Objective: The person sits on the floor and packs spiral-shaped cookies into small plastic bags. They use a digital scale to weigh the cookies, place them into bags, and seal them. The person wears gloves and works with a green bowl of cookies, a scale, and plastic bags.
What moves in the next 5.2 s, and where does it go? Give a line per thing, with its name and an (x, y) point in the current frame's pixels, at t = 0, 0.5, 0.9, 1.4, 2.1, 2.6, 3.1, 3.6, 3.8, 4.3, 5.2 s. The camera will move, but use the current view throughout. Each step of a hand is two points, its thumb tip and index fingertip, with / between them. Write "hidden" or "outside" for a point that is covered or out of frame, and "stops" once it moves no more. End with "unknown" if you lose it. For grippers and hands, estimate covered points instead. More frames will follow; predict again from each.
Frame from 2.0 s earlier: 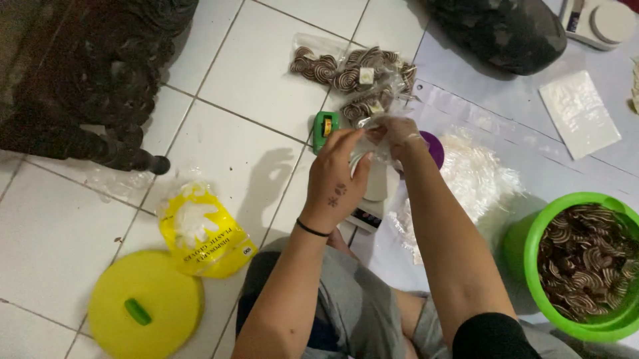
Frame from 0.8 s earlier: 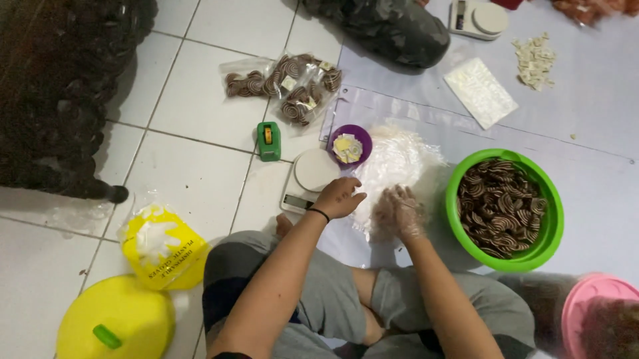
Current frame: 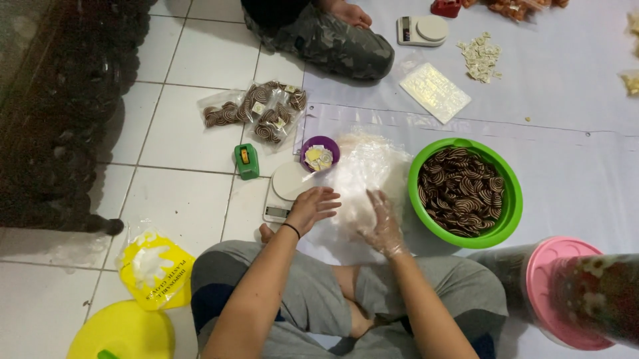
clear plastic bag: (354, 194) (346, 205) (346, 207) (354, 207) (354, 219) (351, 215) (354, 220) (354, 217) (359, 217) (361, 217) (374, 208)
left hand: (319, 188)/(333, 190) (332, 200)/(330, 198) (327, 196)/(329, 196) (333, 196)/(327, 200) (357, 210)/(347, 213) (343, 205)/(347, 198) (344, 208)/(346, 201) (344, 204)/(347, 200) (349, 203)/(351, 202) (349, 203)/(352, 204) (369, 180)/(373, 184)
right hand: (353, 232)/(366, 190) (356, 211)/(356, 210) (361, 214)/(360, 213) (374, 203)/(376, 196) (351, 213)/(354, 211) (360, 214)/(358, 210) (431, 188)/(444, 185) (445, 190)/(450, 185) (451, 187)/(457, 181) (455, 186)/(461, 181) (400, 197)/(418, 186)

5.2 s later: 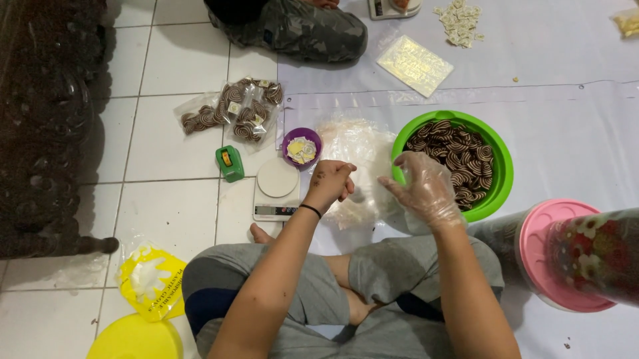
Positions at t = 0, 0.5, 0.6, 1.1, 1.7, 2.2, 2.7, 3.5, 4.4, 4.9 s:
clear plastic bag: (357, 194) (356, 191) (357, 192) (362, 193) (362, 194) (350, 197) (329, 170) (324, 177) (336, 186) (335, 185)
handful of spiral cookies: hidden hidden hidden (433, 168) (371, 174) hidden hidden hidden hidden hidden
left hand: (348, 167)/(354, 170) (348, 167)/(353, 171) (350, 168)/(355, 170) (354, 173)/(359, 174) (355, 172)/(360, 172) (337, 169)/(344, 168) (310, 173)/(322, 175) (310, 173)/(314, 172) (309, 180)/(330, 180) (320, 182)/(331, 190)
right hand: (380, 181)/(398, 166) (411, 181)/(418, 159) (416, 185)/(418, 167) (425, 171)/(426, 161) (372, 180)/(368, 165) (360, 194)/(380, 150) (356, 141)/(359, 146) (364, 180)/(364, 172) (349, 163)/(345, 112) (350, 150)/(349, 150)

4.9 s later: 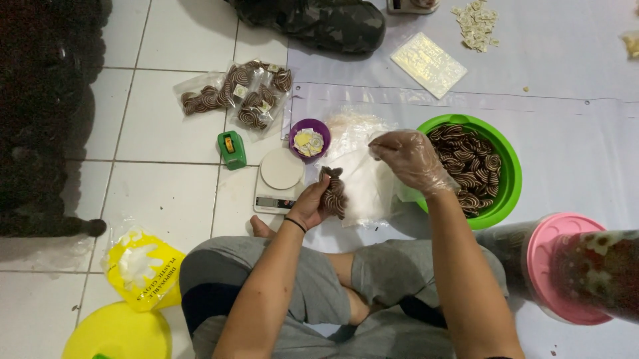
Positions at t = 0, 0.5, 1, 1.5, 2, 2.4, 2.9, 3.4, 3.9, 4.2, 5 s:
clear plastic bag: (347, 182) (345, 182) (347, 182) (348, 182) (349, 182) (350, 183) (349, 180) (346, 176) (355, 172) (354, 180) (292, 165)
handful of spiral cookies: hidden hidden hidden (456, 168) (399, 161) (379, 161) (376, 154) hidden hidden hidden hidden
left hand: (330, 177)/(340, 186) (318, 169)/(339, 171) (317, 166)/(343, 170) (318, 165)/(344, 169) (317, 165)/(344, 169) (316, 166)/(343, 167) (314, 166)/(342, 166) (315, 169)/(341, 168) (326, 183)/(327, 155) (332, 170)/(341, 174) (253, 150)/(258, 154)
right hand: (371, 147)/(369, 147) (412, 191)/(436, 162) (430, 185)/(431, 177) (448, 175)/(454, 165) (397, 170)/(402, 160) (361, 172)/(366, 150) (364, 162)/(370, 150) (360, 172)/(398, 129) (374, 152)/(369, 161) (372, 160)/(377, 166) (309, 147)/(304, 153)

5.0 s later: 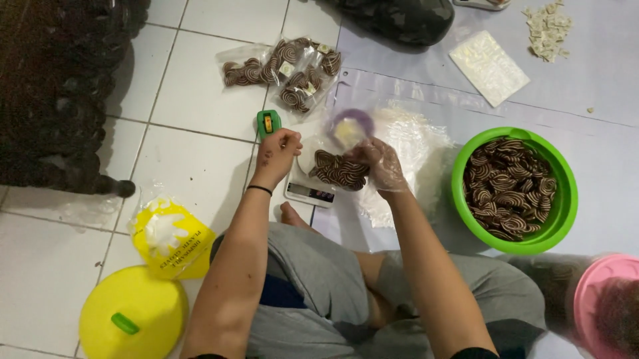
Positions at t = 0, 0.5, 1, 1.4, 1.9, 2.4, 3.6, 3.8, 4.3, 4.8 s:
clear plastic bag: (337, 158) (319, 149) (322, 150) (323, 150) (324, 149) (355, 135) (368, 177) (368, 178) (376, 182) (404, 201)
spiral cookie: hidden hidden hidden hidden hidden hidden (379, 166) (374, 163) (474, 183) (513, 217)
left hand: (298, 135)/(301, 140) (295, 128)/(298, 130) (300, 127)/(303, 130) (303, 128)/(306, 131) (307, 129)/(308, 131) (320, 123)/(322, 139) (363, 173)/(363, 158) (358, 164)/(362, 158) (353, 155)/(371, 163) (382, 174)/(400, 188)
right hand: (361, 143)/(353, 147) (335, 135)/(338, 130) (347, 137)/(353, 124) (350, 136)/(357, 124) (345, 140)/(349, 127) (388, 129)/(390, 131) (380, 188)/(391, 173) (386, 181)/(390, 171) (478, 178)/(484, 179) (508, 209)/(516, 214)

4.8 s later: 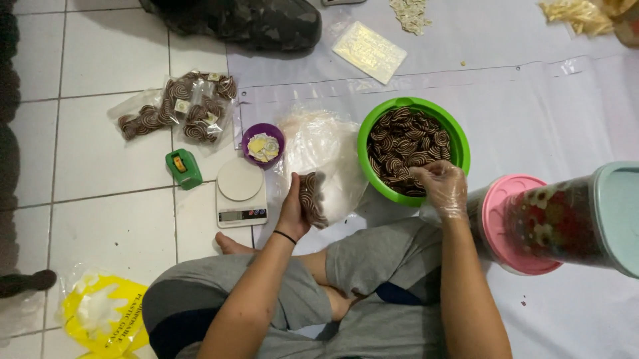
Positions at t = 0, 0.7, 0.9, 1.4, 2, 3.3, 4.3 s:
clear plastic bag: (324, 192) (320, 173) (289, 168) (249, 179) (248, 181) (255, 198) (236, 174)
left hand: (294, 174)/(319, 182) (288, 164)/(312, 159) (265, 157)/(277, 155) (231, 168)/(241, 170) (243, 171)/(253, 176) (253, 183)/(263, 188) (201, 160)/(193, 157)
right hand: (408, 169)/(419, 170) (334, 206)/(346, 160) (294, 169)/(291, 159) (270, 158)/(269, 160) (239, 168)/(256, 159) (257, 175)/(252, 172) (232, 163)/(236, 166)

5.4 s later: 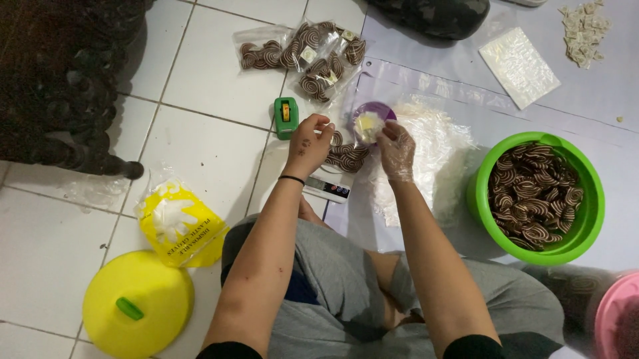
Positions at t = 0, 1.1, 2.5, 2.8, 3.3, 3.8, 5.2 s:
clear plastic bag: (347, 146) (368, 134) (347, 104) (355, 118) (379, 161) (394, 180) (385, 181)
small paper label: hidden hidden hidden hidden (466, 168) (469, 184) hidden
left hand: (332, 126)/(329, 123) (349, 121)/(359, 123) (300, 100)/(326, 101) (312, 107)/(332, 107) (352, 135)/(357, 135) (368, 160)/(369, 158) (402, 177)/(390, 162)
right hand: (373, 130)/(385, 119) (397, 139)/(395, 140) (360, 136)/(364, 126) (399, 146)/(396, 136) (466, 171)/(472, 164) (461, 186)/(468, 185) (398, 175)/(401, 180)

